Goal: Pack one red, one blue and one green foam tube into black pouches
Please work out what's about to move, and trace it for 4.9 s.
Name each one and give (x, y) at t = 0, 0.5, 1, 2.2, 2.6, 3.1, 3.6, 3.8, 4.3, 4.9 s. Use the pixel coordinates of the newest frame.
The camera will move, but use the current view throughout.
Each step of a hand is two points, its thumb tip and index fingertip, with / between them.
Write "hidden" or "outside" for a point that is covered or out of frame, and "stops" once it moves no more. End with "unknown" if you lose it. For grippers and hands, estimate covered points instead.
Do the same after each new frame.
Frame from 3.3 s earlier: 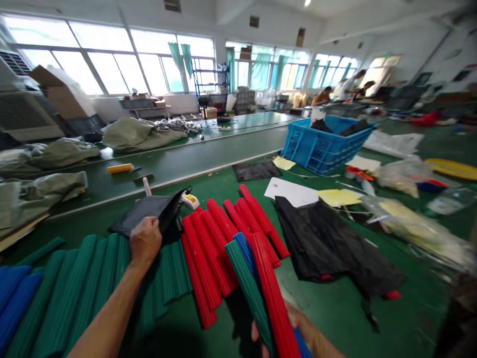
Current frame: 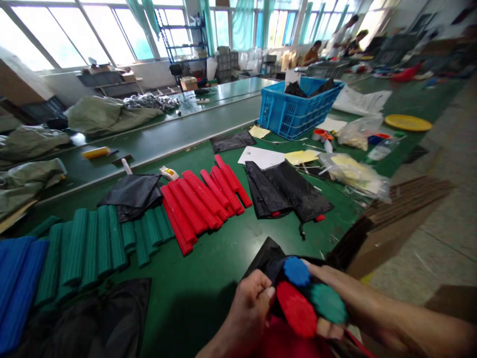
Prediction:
bundle of red, green and blue foam tubes: (307, 296) (292, 296) (299, 250) (322, 211) hidden hidden hidden hidden hidden hidden
black drawstring pouch: (268, 264) (277, 262) (271, 260) (293, 186) (278, 181) stops
red foam tube: (227, 173) (227, 173) (227, 173) (227, 173) (227, 173) (227, 173) (215, 178) (207, 180) (188, 206) (179, 212)
left hand: (278, 288)/(272, 301) (276, 305)/(265, 311) (262, 245)/(255, 256) (295, 198)/(294, 197) (213, 218)/(212, 226) (174, 248)/(175, 256) (176, 217)/(173, 221) (181, 218)/(176, 221) (119, 240)/(106, 240) (112, 245)/(109, 245)
right hand: (303, 266)/(299, 295) (298, 276)/(298, 259) (303, 251)/(319, 264) (312, 192)/(318, 199) (283, 192)/(286, 200) (226, 179)/(235, 179) unknown

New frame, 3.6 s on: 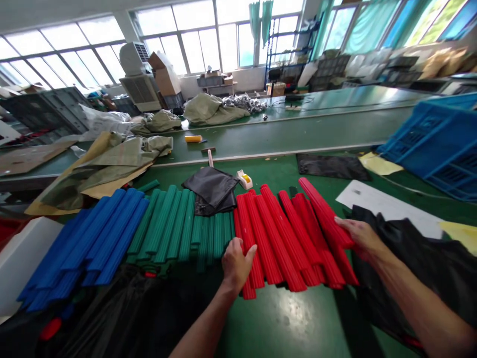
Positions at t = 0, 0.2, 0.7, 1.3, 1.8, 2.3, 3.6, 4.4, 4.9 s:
red foam tube: (313, 218) (311, 223) (273, 245) (263, 250) (213, 265) hidden (211, 250) (241, 277) (264, 299)
green foam tube: (186, 225) (186, 225) (186, 225) (178, 219) (190, 260) hidden (211, 243) (254, 279) (291, 310)
blue foam tube: hidden hidden hidden hidden hidden hidden (231, 271) (262, 288) (285, 299)
black drawstring pouch: (211, 186) (211, 186) (211, 186) (211, 186) (211, 186) (211, 186) (211, 186) (210, 185) (220, 226)
left hand: (251, 246)/(244, 247) (254, 250)/(246, 247) (192, 238)/(183, 232) (185, 237)/(182, 234) (198, 268)/(199, 272) (202, 267)/(201, 266) (231, 309)/(223, 294) (217, 200)/(219, 201) (243, 273)/(248, 272)

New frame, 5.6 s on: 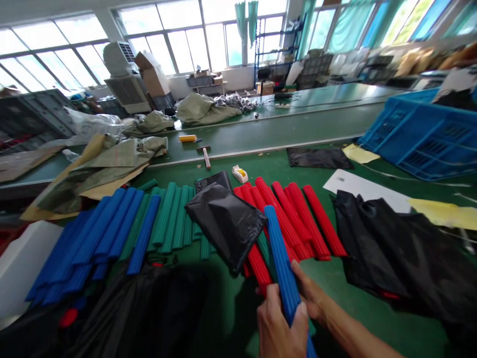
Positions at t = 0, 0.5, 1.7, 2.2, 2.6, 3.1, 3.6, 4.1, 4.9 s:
red foam tube: (259, 268) (260, 271) (255, 271) (258, 272) (270, 291) (268, 287) (314, 309) (318, 316) (305, 343)
green foam tube: (266, 254) (266, 256) (300, 322) (308, 323) (308, 315) (301, 305) (305, 269) (318, 281) (347, 354)
blue foam tube: (285, 273) (288, 288) (277, 293) (288, 301) (292, 298) (295, 300) (345, 303) (366, 323) (331, 353)
black drawstring pouch: (226, 221) (226, 221) (226, 221) (226, 221) (222, 225) (220, 222) (223, 225) (229, 212) (253, 215)
left hand: (297, 306)/(286, 292) (280, 295)/(278, 299) (285, 304)/(264, 278) (290, 300)/(278, 274) (247, 263)/(245, 252) (229, 251)/(232, 251) (237, 254)/(239, 248) (239, 238)/(241, 233) (274, 246)/(274, 242)
right hand: (286, 262)/(270, 281) (288, 275)/(266, 280) (282, 288)/(266, 269) (287, 290)/(270, 273) (291, 289)/(270, 272) (293, 288)/(275, 275) (390, 352)/(320, 298) outside/(336, 323) outside/(313, 306)

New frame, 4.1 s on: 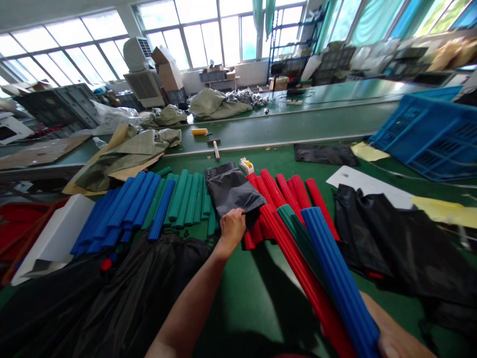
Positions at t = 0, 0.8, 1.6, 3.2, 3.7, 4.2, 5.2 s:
red foam tube: (302, 273) (289, 290) (299, 303) hidden outside hidden outside
green foam tube: (306, 249) (320, 297) (329, 306) hidden outside outside hidden
blue foam tube: (339, 278) (308, 296) (318, 308) hidden outside (430, 337) hidden
black drawstring pouch: (235, 194) (255, 194) (256, 199) (376, 320) (370, 329) (450, 338) outside
left hand: (242, 215)/(244, 212) (270, 218)/(271, 216) (291, 243)/(291, 242) outside (362, 352)/outside (429, 304)/(384, 305) outside
right hand: (396, 350)/(317, 282) (329, 325)/(299, 268) (314, 297)/(286, 259) unknown

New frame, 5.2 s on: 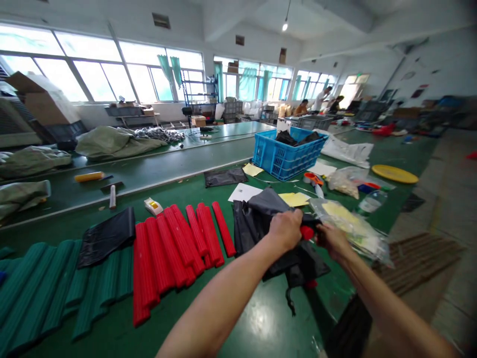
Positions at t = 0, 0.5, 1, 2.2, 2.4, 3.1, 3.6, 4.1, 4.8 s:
red foam tube: (307, 233) (297, 267) hidden hidden hidden hidden hidden hidden hidden
black drawstring pouch: (276, 211) (274, 227) stops
red foam tube: (139, 278) (139, 278) (139, 278) (136, 274) (129, 284) (103, 283) (118, 316) (116, 311) (118, 339)
green foam tube: hidden hidden (72, 275) (72, 275) (72, 275) (71, 315) (100, 301) (122, 319) (116, 287)
blue foam tube: outside outside outside outside outside outside outside (99, 320) (119, 334)
black drawstring pouch: (107, 237) (107, 237) (107, 237) (107, 237) (107, 237) (107, 237) (91, 240) (106, 249) (99, 257)
left hand: (297, 225)/(299, 223) (232, 278)/(232, 280) (81, 355)/outside (62, 304)/(42, 313) (71, 295)/(57, 301) outside outside outside (50, 319)/(63, 316)

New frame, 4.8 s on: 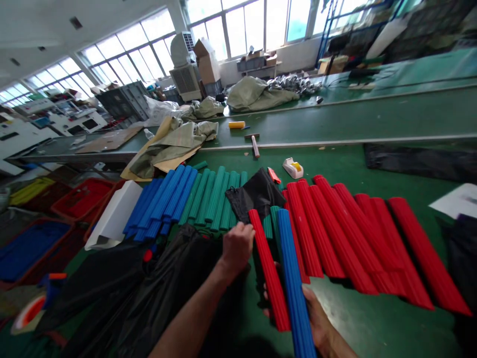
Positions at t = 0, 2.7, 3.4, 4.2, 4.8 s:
red foam tube: (268, 268) hidden outside outside outside
green foam tube: (278, 234) hidden outside outside outside
blue foam tube: (294, 283) hidden hidden hidden outside
black drawstring pouch: (255, 196) (265, 260) (301, 264) (302, 292) (290, 300)
left hand: (254, 235)/(254, 235) (335, 355)/outside outside outside outside

